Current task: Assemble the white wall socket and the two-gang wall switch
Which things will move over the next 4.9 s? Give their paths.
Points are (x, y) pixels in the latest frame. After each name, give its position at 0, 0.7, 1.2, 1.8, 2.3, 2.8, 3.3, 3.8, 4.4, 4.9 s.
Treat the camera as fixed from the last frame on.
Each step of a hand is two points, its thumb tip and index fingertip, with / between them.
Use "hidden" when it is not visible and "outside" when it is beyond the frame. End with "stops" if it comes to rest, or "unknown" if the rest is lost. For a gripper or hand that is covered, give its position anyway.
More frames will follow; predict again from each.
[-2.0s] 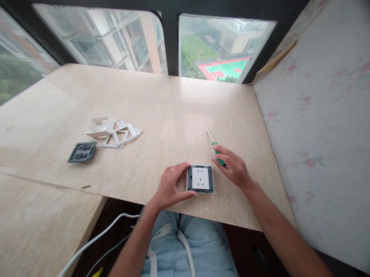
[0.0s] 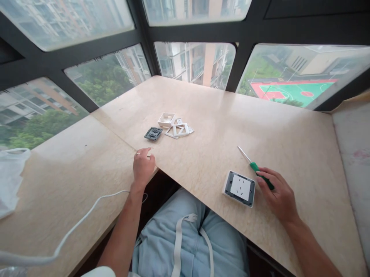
small metal screw: hidden (150, 157) (170, 150) (216, 156) (235, 176) (237, 177) stops
left hand: (152, 154)/(152, 148) (146, 158)/(149, 159) (169, 153)/(169, 152) (214, 158)/(215, 158) (232, 174)/(236, 170) (233, 177)/(239, 179) (231, 181)/(238, 182) (231, 182)/(237, 183) (231, 181)/(235, 181) (232, 181)/(233, 181)

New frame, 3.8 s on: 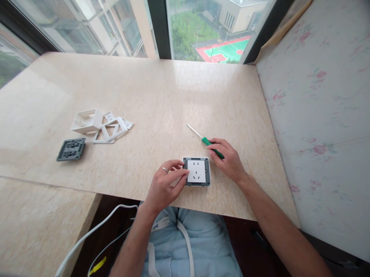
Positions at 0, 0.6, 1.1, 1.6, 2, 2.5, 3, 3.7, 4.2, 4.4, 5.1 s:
green-handled screwdriver: (206, 142) (207, 142) (206, 142) (206, 142) (206, 142) (207, 143) (213, 146) (204, 133) (146, 169) (144, 173) (151, 167)
left hand: (185, 175)/(190, 173) (184, 173)/(188, 172) (185, 172)/(187, 172) (185, 173)/(188, 171) (185, 172)/(188, 169) (178, 173)/(183, 170) (192, 160)/(199, 155) (213, 141)/(206, 126) (164, 174)/(155, 160) (159, 180)/(151, 163) (163, 171)/(155, 159)
right hand: (212, 150)/(206, 150) (212, 151)/(206, 150) (212, 151)/(206, 150) (212, 151)/(205, 150) (212, 151)/(206, 150) (212, 152)/(210, 143) (218, 152)/(220, 147) (226, 165)/(233, 151) (212, 165)/(212, 154) (208, 166)/(207, 154) (204, 166)/(200, 159)

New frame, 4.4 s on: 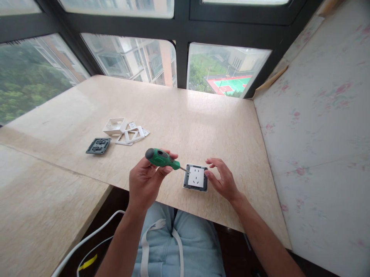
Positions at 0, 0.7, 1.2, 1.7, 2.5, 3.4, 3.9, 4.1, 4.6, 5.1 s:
green-handled screwdriver: (165, 159) (167, 159) (167, 158) (184, 154) (190, 157) (192, 160) (193, 154) (197, 155) (202, 160) (183, 155)
left hand: (174, 164)/(169, 155) (175, 163)/(170, 155) (175, 162)/(170, 154) (185, 163)/(187, 147) (196, 165)/(193, 155) (201, 166)/(191, 152) (183, 144)/(198, 147) (198, 160)/(197, 149) (196, 156)/(207, 164) (181, 159)/(188, 156)
right hand: (207, 171)/(207, 161) (203, 172)/(201, 166) (204, 172)/(201, 166) (203, 172)/(199, 168) (203, 174)/(198, 168) (201, 177)/(198, 168) (202, 177)/(197, 169) (201, 177)/(198, 170) (201, 176)/(200, 174) (197, 193)/(195, 169)

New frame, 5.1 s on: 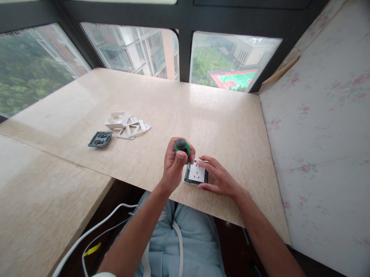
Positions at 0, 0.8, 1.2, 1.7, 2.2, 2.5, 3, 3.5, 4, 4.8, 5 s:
left hand: (181, 152)/(189, 150) (180, 144)/(193, 142) (182, 139)/(194, 145) (163, 138)/(187, 148) (179, 147)/(190, 148) (172, 134)/(194, 139) (176, 135)/(196, 155) (179, 149)/(192, 154) (190, 150)/(191, 146) (175, 142)/(185, 146) (185, 146)/(183, 142)

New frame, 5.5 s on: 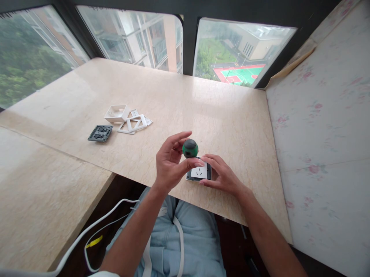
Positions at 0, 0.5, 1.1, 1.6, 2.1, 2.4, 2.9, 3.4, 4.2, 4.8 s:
green-handled screwdriver: (190, 150) (184, 146) (196, 143) (192, 142) (196, 149) (201, 158) (189, 148) (186, 146) (186, 148) (193, 147)
left hand: (205, 164)/(192, 136) (172, 137)/(189, 136) (187, 132)/(207, 141) (183, 132)/(199, 142) (181, 131)/(198, 158) (181, 137)/(202, 166) (166, 140)/(202, 146) (192, 152)/(189, 142) (189, 154)/(189, 147) (197, 153)/(193, 146)

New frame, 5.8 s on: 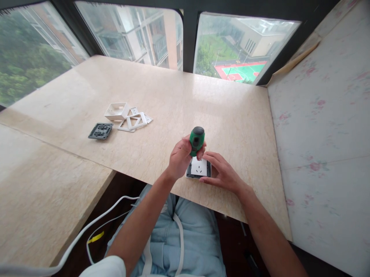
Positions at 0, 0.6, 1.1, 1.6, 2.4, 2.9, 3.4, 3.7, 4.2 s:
green-handled screwdriver: (197, 142) (192, 142) (190, 141) (198, 145) (189, 139) (196, 145) (166, 135) (169, 149) (180, 155)
white wall socket with grey frame in its box: (199, 167) (198, 166) (199, 167) (199, 167) (199, 167) (199, 167) (199, 166) (200, 164) (202, 158)
left hand: (188, 135)/(203, 150) (186, 139)/(199, 145) (181, 132)/(197, 142) (190, 144)/(201, 148) (188, 143)/(192, 144) (188, 139)/(201, 154) (155, 121)/(171, 131) (180, 141)/(175, 142) (195, 155)/(187, 154)
right hand: (200, 180)/(199, 157) (200, 180)/(200, 157) (200, 180)/(200, 157) (200, 180)/(199, 157) (201, 179)/(199, 157) (200, 179)/(199, 157) (200, 179)/(199, 156) (200, 177)/(201, 155) (202, 172)/(205, 148)

